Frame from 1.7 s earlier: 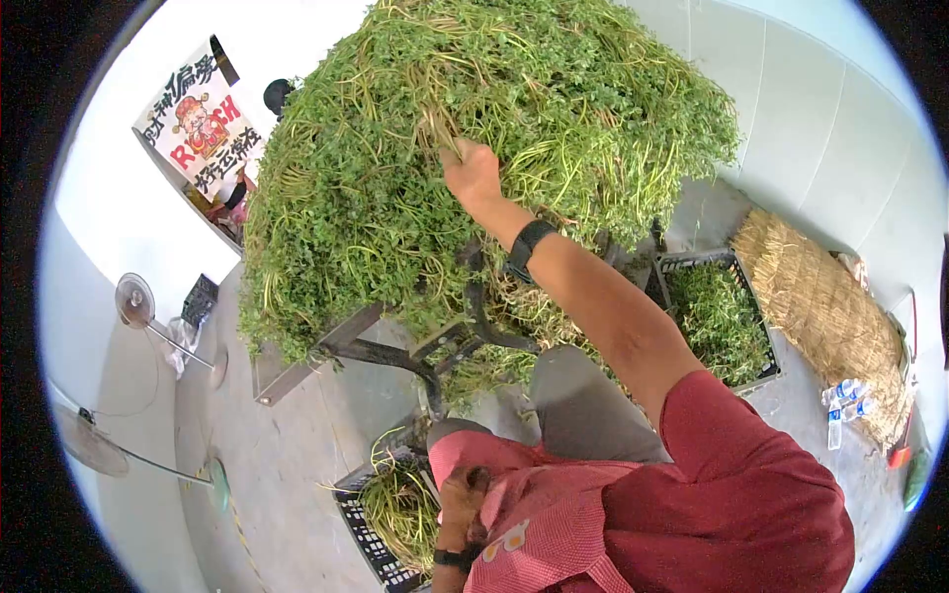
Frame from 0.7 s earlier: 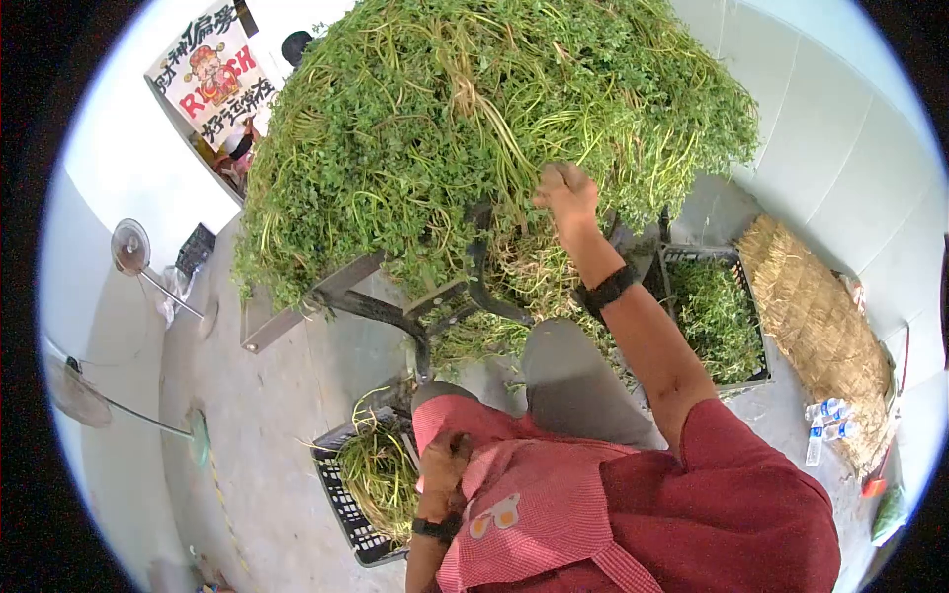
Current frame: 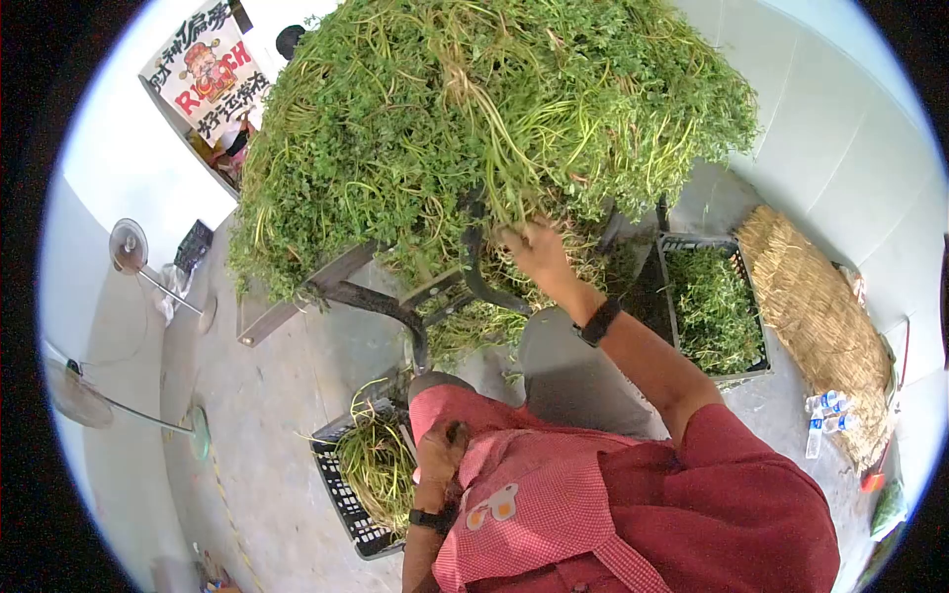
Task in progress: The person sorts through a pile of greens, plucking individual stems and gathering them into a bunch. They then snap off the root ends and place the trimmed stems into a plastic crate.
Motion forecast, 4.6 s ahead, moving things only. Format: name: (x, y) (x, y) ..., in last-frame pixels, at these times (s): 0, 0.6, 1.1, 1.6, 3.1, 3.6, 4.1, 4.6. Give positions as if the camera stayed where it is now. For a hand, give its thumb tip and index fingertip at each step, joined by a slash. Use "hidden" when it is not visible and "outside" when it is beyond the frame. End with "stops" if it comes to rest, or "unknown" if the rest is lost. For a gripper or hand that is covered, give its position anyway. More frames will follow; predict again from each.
thin green branching stem: (507, 219) (459, 299) (486, 398) (486, 397) (468, 402) (469, 388) (466, 430) (481, 421)
left hand: (465, 430)/(459, 427) (480, 377)/(491, 343) (387, 371)/(431, 375) (408, 378)/(441, 364) (439, 366)/(455, 357) (473, 372)/(483, 388) (380, 370)/(400, 380) (426, 359)/(454, 354)
right hand: (510, 233)/(510, 237) (497, 394)/(510, 381) (492, 356)/(478, 350) (506, 390)/(501, 391) (478, 375)/(481, 368) (481, 362)/(483, 364) (551, 263)/(553, 278) (518, 282)/(510, 290)

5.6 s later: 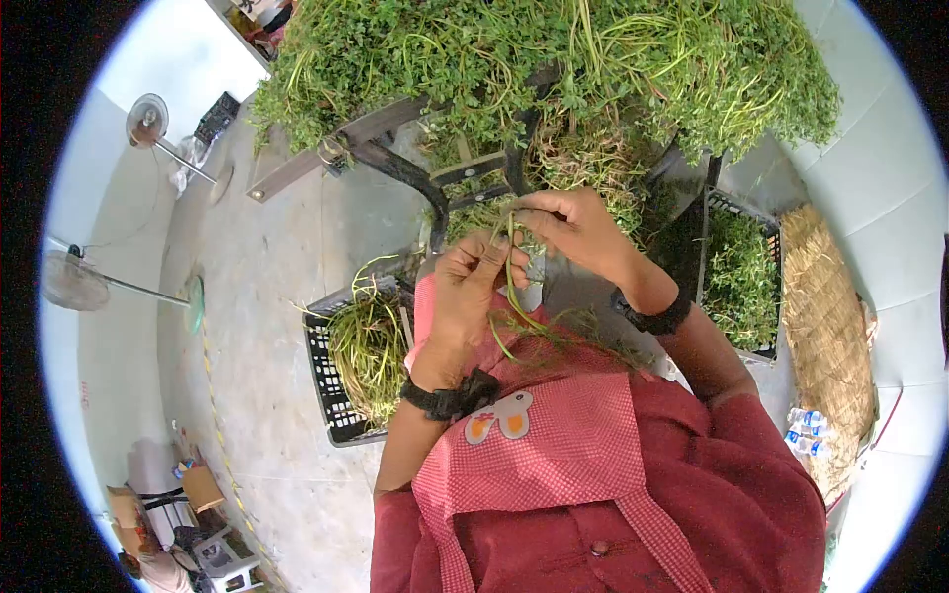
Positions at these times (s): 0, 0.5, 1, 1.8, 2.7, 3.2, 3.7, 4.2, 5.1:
thin green branching stem: (513, 294) (516, 267) (516, 261) (527, 275) (456, 294) (484, 280) (498, 292) (496, 291) (479, 301)
left hand: (497, 240)/(512, 240) (522, 238)/(514, 221) (512, 224)/(522, 241) (526, 274)/(530, 261) (379, 206)/(403, 208) (429, 218)/(448, 222) (447, 224)/(460, 235) (445, 221)/(459, 232) (427, 225)/(433, 236)
right hand: (523, 223)/(515, 217) (536, 208)/(542, 200) (530, 210)/(518, 187) (537, 205)/(520, 215) (496, 299)/(485, 277) (502, 264)/(510, 275) (520, 246)/(523, 238) (514, 276)/(513, 258) (534, 275)/(515, 265)

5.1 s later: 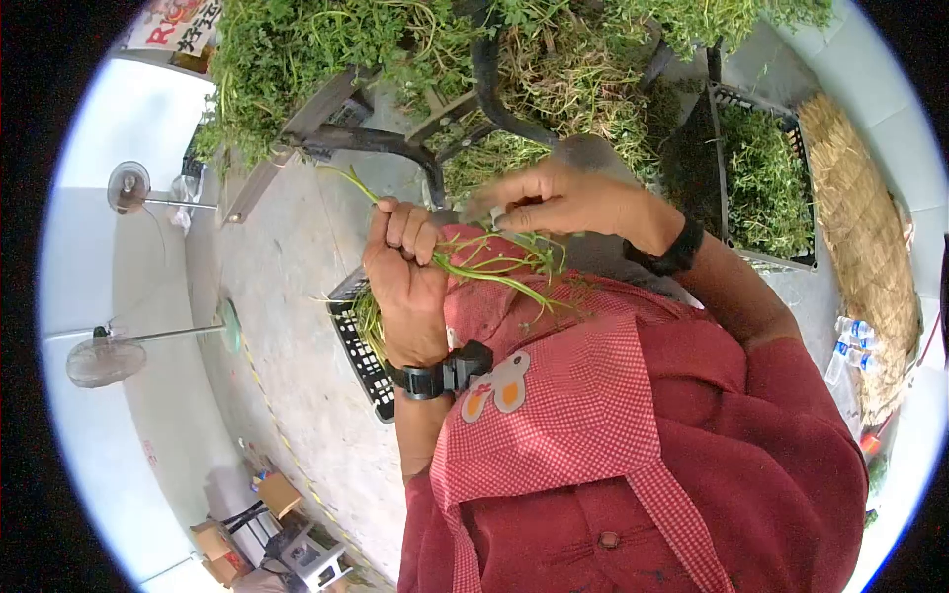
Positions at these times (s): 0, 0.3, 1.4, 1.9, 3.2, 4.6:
thin green branching stem: (454, 267) (455, 266) (452, 258) (489, 231) (432, 255) (399, 246)
handful of green leafy tips: hidden hidden hidden hidden (543, 257) (619, 180)
left hand: (377, 202)/(383, 213) (376, 204)/(382, 212) (364, 207)/(373, 215) (413, 187)/(429, 194) (329, 228)/(335, 243) (306, 252)/(316, 268)
right hand: (501, 226)/(483, 217) (499, 243)/(489, 235) (514, 250)/(522, 243) (528, 187)/(536, 178) (538, 278)/(531, 274) (617, 149)/(591, 161)

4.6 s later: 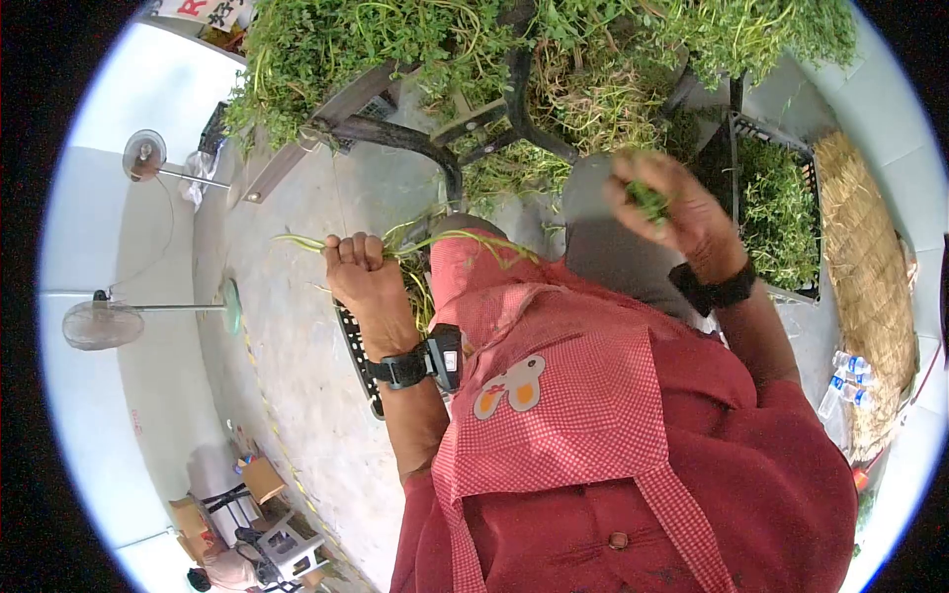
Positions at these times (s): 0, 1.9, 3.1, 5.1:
thin green branching stem: (421, 243) (442, 253) (418, 258) hidden
left hand: (328, 238)/(336, 255) (355, 230)/(361, 255) (345, 239)/(349, 238) (333, 319)/(329, 315)
right hand: (648, 171)/(622, 179) (717, 168)/(716, 145) (561, 280)/(568, 282) (710, 58)/(699, 57)

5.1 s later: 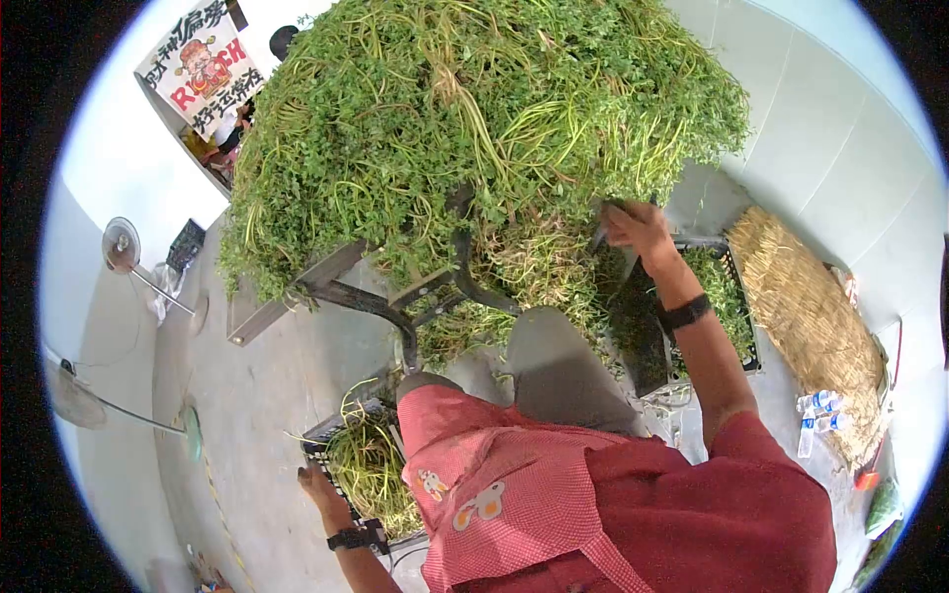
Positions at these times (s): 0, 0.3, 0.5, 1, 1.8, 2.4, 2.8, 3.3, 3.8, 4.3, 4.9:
left hand: (311, 462)/(305, 458) (311, 479)/(317, 470) (306, 488)/(300, 487) (371, 479)/(369, 474) (451, 467)/(454, 465) (477, 455)/(477, 455) (458, 440)/(450, 432) (479, 445)/(470, 445) (459, 442)/(453, 431) (479, 464)/(481, 465) (387, 446)/(382, 439)
right hand: (611, 211)/(603, 210) (605, 205)/(584, 196) (579, 232)/(575, 232) (562, 287)/(560, 291) (549, 308)/(556, 306) (531, 327)/(533, 318) (526, 327)/(528, 316) (524, 329)/(523, 313) (523, 331)/(518, 314) (507, 329)/(510, 319) (504, 332)/(506, 317)

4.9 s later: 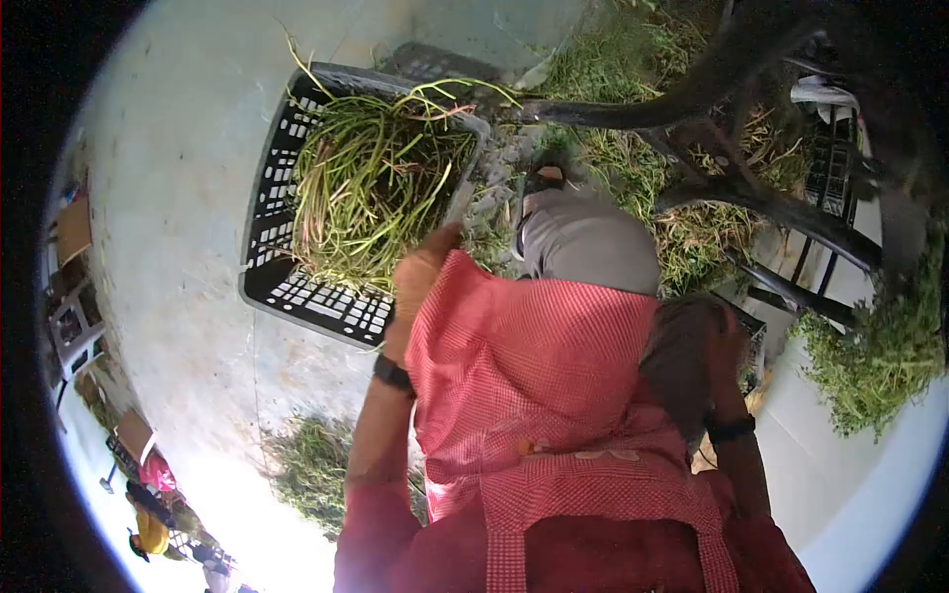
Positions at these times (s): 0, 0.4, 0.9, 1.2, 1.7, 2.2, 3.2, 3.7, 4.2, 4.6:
long-stemmed greens with tan roots: hidden hidden hidden hidden hidden hidden (886, 457) (867, 463) (848, 491) (832, 465)
left hand: (462, 249)/(459, 226) (396, 221)/(380, 189) (591, 379)/(597, 361) (623, 419)/(636, 405) (631, 395)/(641, 381) (621, 387)/(636, 366) (839, 476)/(858, 460) (821, 485)/(835, 478) (783, 524)/(784, 512) (766, 498)/(756, 494)
right hand: (708, 314)/(719, 300) (706, 325)/(715, 311) (743, 404)/(747, 395) (914, 428)/(916, 418) unknown

